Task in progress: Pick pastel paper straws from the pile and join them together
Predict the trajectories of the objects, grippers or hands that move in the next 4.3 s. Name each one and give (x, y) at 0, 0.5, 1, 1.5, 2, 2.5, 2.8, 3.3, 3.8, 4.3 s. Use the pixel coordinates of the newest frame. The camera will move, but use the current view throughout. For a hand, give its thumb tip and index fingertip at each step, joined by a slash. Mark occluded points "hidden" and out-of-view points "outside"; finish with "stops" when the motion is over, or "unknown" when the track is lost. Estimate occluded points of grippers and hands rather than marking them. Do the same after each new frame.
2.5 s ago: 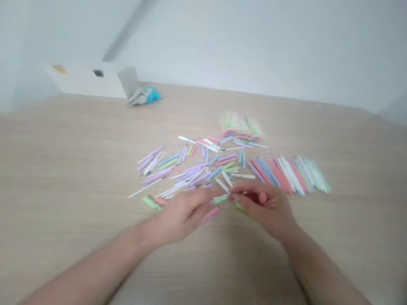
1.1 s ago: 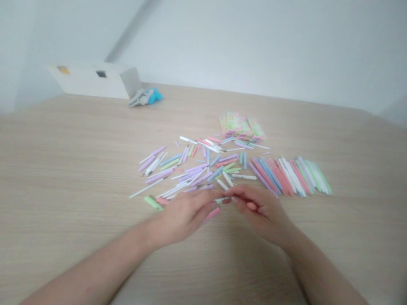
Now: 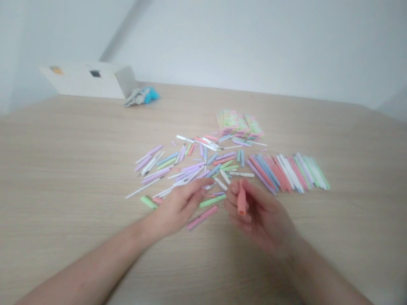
coral pink pen-like tube: (242, 200) (259, 210) (260, 213) (259, 216) (275, 224) (273, 222) (269, 220) (244, 187) (234, 191) (228, 193)
left hand: (205, 192)/(214, 183) (206, 196)/(218, 186) (206, 197)/(220, 187) (208, 199)/(223, 189) (208, 199)/(223, 188) (207, 201)/(223, 190) (207, 200)/(223, 189) (208, 201)/(223, 192) (210, 204)/(222, 194) (211, 205)/(217, 198)
right hand: (241, 180)/(236, 194) (255, 197)/(249, 200) (254, 199)/(249, 201) (251, 200)/(247, 200) (268, 205)/(242, 189) (269, 205)/(235, 182) (265, 201)/(236, 180) (253, 183)/(252, 183) (241, 188)/(242, 188) (235, 192)/(235, 190)

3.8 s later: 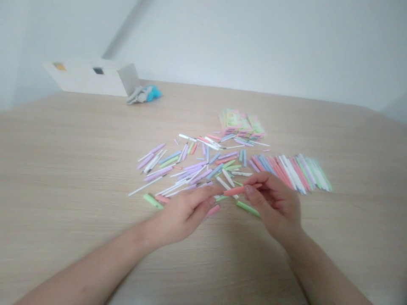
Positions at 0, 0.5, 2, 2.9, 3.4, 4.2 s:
coral pink pen-like tube: (238, 191) (232, 193) (219, 196) stops
left hand: (214, 204)/(226, 193) (214, 204)/(220, 197) (217, 205)/(225, 198) (215, 202)/(217, 196) (214, 203)/(215, 194) (211, 201)/(214, 194)
right hand: (245, 188)/(246, 189) (239, 192)/(239, 190) (232, 196)/(231, 192) (227, 196)/(223, 189) (227, 192)/(230, 205) (229, 191)/(233, 208)

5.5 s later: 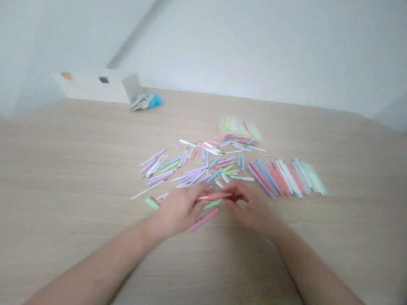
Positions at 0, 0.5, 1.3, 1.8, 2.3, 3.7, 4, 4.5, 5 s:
coral pink pen-like tube: (216, 197) (216, 198) (221, 183) (217, 182) (212, 183) (259, 163) (259, 163) (262, 170) (256, 170)
left hand: (207, 200)/(210, 193) (211, 204)/(211, 197) (195, 175)/(191, 192) (193, 174)/(192, 183) (192, 174)/(193, 170) (195, 178)/(193, 170) (195, 178)/(193, 170) (194, 179)/(193, 172) (194, 179)/(195, 176)
right hand: (225, 201)/(221, 195) (225, 200)/(222, 201) (236, 182)/(235, 182) (232, 184)/(231, 186) (226, 193)/(225, 192) (264, 173)/(259, 177) (265, 172)/(261, 175) (264, 177)/(267, 181) (258, 176)/(257, 177)

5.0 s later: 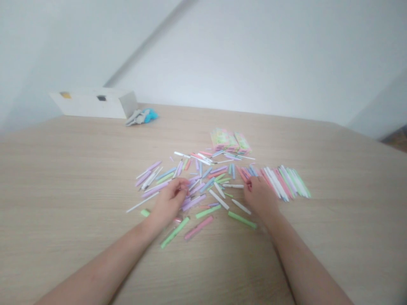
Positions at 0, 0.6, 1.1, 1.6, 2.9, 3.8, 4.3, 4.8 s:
white pen-like tube: (235, 186) (232, 187) (231, 186) (216, 201) (190, 172) (211, 204) (219, 223) (218, 226)
left hand: (188, 188)/(189, 186) (191, 195)/(196, 196) (192, 197)/(197, 198) (206, 206)/(213, 203) (186, 184)/(188, 191) (203, 212)/(203, 212) (203, 229)/(210, 225) (201, 232)/(210, 226)
right hand: (248, 183)/(248, 184) (237, 189)/(234, 188) (236, 189)/(232, 188) (220, 202)/(216, 200) (225, 194)/(221, 192) (225, 199)/(218, 198) (235, 194)/(227, 184) (241, 188)/(232, 182)

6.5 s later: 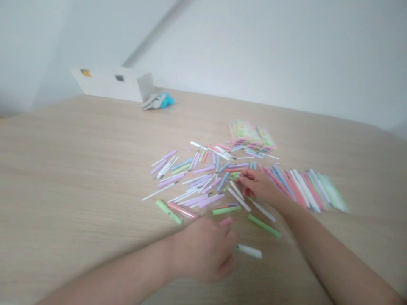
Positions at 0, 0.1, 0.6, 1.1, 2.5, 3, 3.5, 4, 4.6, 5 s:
white pen-like tube: (249, 251) (249, 251) (248, 251) (248, 250) (248, 250) (249, 249) (247, 248) (247, 247) (230, 190) (230, 190)
left hand: (231, 256)/(227, 247) (231, 256)/(227, 247) (229, 254)/(227, 248) (230, 254)/(227, 246) (232, 257)/(227, 247) (232, 256)/(228, 246) (231, 254)/(227, 246) (228, 252)/(227, 245) (225, 200)/(226, 206) (229, 205)/(229, 202)
right hand: (240, 179)/(237, 181) (241, 177)/(238, 179) (259, 167)/(257, 163) (225, 180)/(218, 178) (223, 174)/(220, 174) (234, 164)/(230, 164) (225, 173)/(224, 173) (223, 176)/(223, 179) (239, 188)/(237, 193) (238, 206)/(231, 200)

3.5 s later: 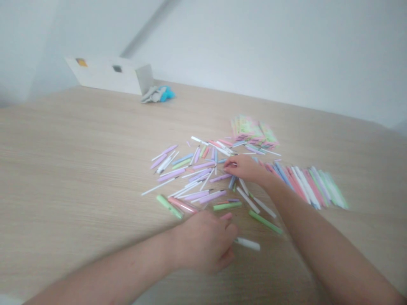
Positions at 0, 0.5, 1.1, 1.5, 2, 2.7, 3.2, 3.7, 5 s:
white pen-like tube: (247, 243) (247, 242) (231, 186) (231, 186) (224, 190) (217, 181) (217, 181) (216, 181) (224, 189)
thin white insert: hidden hidden hidden hidden hidden (242, 198) (240, 200) (232, 201) (233, 201)
left hand: (230, 249)/(227, 240) (228, 246)/(227, 240) (226, 196)/(226, 201) (230, 200)/(230, 198) (232, 201)/(231, 202) (226, 194)/(221, 199) (226, 193)/(220, 198) (224, 193)/(220, 197) (229, 200)/(232, 200)
right hand: (226, 169)/(225, 169) (224, 171)/(223, 175) (241, 184)/(238, 189) (239, 202)/(232, 195) (235, 206)/(232, 202) (247, 192)/(245, 195) (240, 205)/(234, 197) (235, 209)/(235, 202) (235, 203)/(234, 208)

